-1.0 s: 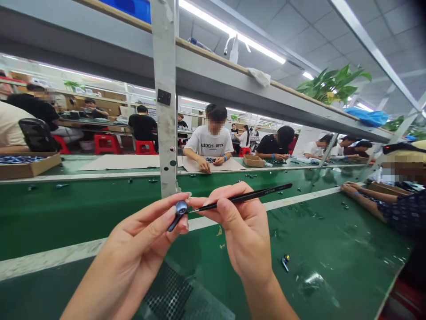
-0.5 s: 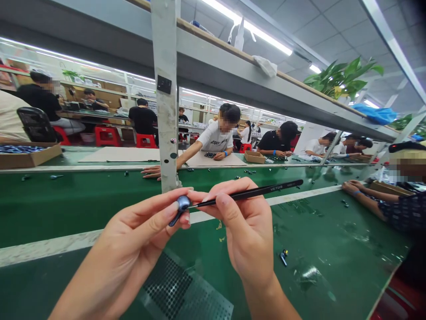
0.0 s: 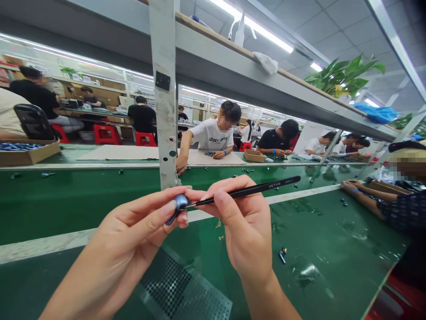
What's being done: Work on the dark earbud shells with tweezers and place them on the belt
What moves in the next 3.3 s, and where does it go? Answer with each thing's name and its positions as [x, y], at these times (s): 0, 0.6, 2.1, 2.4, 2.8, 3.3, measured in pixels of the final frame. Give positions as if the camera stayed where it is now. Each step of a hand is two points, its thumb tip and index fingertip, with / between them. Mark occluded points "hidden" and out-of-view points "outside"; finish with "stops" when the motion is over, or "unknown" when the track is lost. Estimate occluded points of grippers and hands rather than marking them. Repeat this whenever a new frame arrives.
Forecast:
black tweezers: [245, 191] [244, 190] [264, 259] [267, 249] [267, 242] [265, 237]
dark blue earbud shell: [179, 205] [179, 206] [167, 203] stops
left hand: [188, 218]/[177, 190] [186, 206]/[177, 189] [171, 192]/[166, 177] [164, 183]/[166, 168] [171, 205]/[160, 187] [175, 206]/[168, 187]
right hand: [215, 186]/[218, 197] [212, 186]/[218, 199] [187, 234]/[193, 223] [189, 232]/[195, 221] [194, 227]/[200, 218] [196, 223]/[199, 217]

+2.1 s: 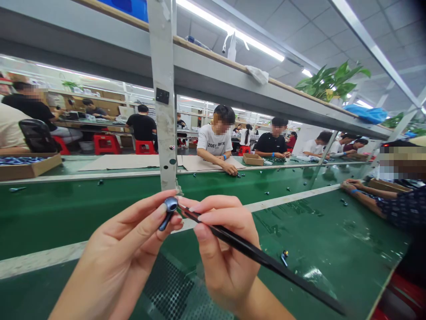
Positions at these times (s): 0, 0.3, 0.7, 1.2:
black tweezers: [256, 255] [259, 246] [260, 240] [258, 235]
left hand: [173, 199]/[168, 185] [166, 191]/[167, 177] [174, 210]/[163, 195] [177, 211]/[170, 194]
right hand: [188, 237]/[193, 225] [190, 235]/[195, 224] [195, 230]/[199, 220] [196, 226]/[198, 220]

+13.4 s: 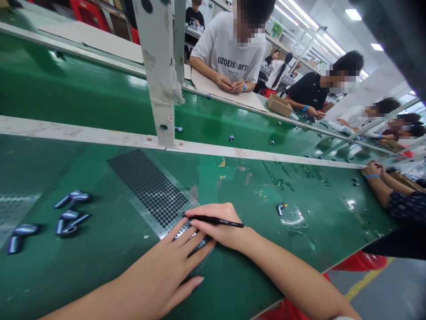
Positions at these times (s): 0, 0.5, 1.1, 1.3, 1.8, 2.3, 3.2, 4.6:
black tweezers: [214, 220] [213, 226] [212, 235] [217, 231] [225, 196] [244, 178] [244, 174] [213, 190]
dark blue earbud shell: [232, 138] [232, 138] [232, 138] [232, 138] [232, 138] [232, 138] [200, 150] [175, 209]
left hand: [205, 271]/[216, 245] [208, 278]/[220, 243] [207, 279]/[214, 247] [206, 278]/[216, 245] [189, 264]/[217, 233] [214, 154]/[212, 149] [208, 149]/[203, 148] [184, 217]/[180, 206]
right hand: [189, 225]/[181, 217] [189, 228]/[179, 221] [189, 231]/[175, 225] [192, 222]/[178, 216] [205, 195]/[203, 189] [227, 170]/[228, 167] [233, 169]/[229, 169] [189, 197]/[190, 199]

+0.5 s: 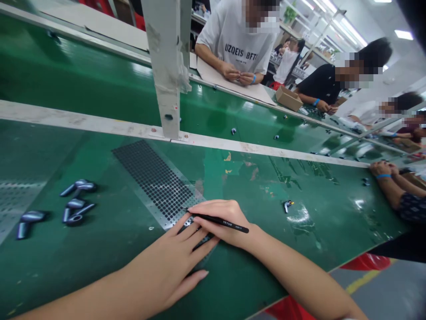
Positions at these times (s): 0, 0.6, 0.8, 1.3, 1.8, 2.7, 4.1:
black tweezers: [218, 220] [217, 230] [222, 226] [231, 191] [250, 173] [252, 169] [219, 184]
dark blue earbud shell: [234, 131] [234, 131] [234, 131] [234, 131] [234, 131] [204, 143] [179, 202]
left hand: [212, 272]/[224, 237] [210, 273]/[218, 242] [210, 272]/[220, 239] [193, 257]/[222, 228] [219, 147]/[217, 142] [213, 142]/[208, 141] [189, 211]/[185, 199]
right hand: [194, 222]/[183, 215] [194, 225]/[179, 218] [197, 216]/[183, 210] [210, 189]/[208, 183] [233, 164]/[234, 161] [240, 163]/[235, 163] [195, 191]/[196, 192]

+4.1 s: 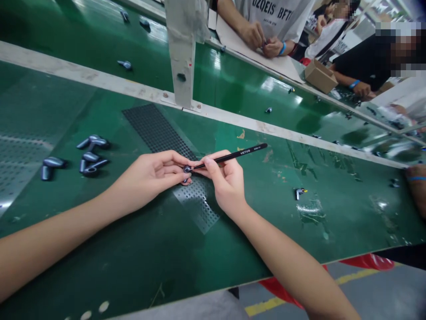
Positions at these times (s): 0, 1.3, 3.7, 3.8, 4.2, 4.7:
black tweezers: [231, 156] [233, 158] [230, 191] [227, 193] [223, 199] [214, 215]
dark blue earbud shell: [187, 171] [189, 172] hidden hidden [105, 149] [105, 149]
right hand: [204, 157]/[204, 162] [203, 159]/[204, 164] [202, 185]/[194, 180] [200, 187]/[190, 182] [198, 190]/[187, 187] [196, 196]/[179, 188]

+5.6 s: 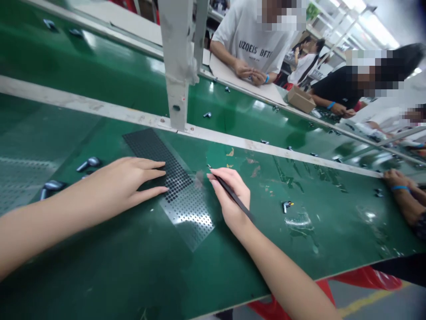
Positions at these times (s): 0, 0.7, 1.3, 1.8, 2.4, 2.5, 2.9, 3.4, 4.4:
black tweezers: [230, 192] [255, 168] [244, 170] [230, 178] [227, 180] [228, 181] [228, 181] [229, 180] [236, 192]
dark blue earbud shell: [207, 116] [201, 142] [196, 168] [195, 188] [194, 192] stops
left hand: [167, 185]/[169, 178] [221, 120]/[219, 111] [200, 170]/[193, 164] [201, 195]/[197, 185] [203, 195]/[197, 187] stops
right hand: [213, 180]/[210, 173] [241, 158]/[242, 155] [235, 163]/[229, 166] [214, 176]/[214, 181] [208, 178]/[211, 184] [208, 179]/[211, 183] [207, 178]/[211, 183] [207, 178]/[212, 185] [204, 189]/[205, 195]

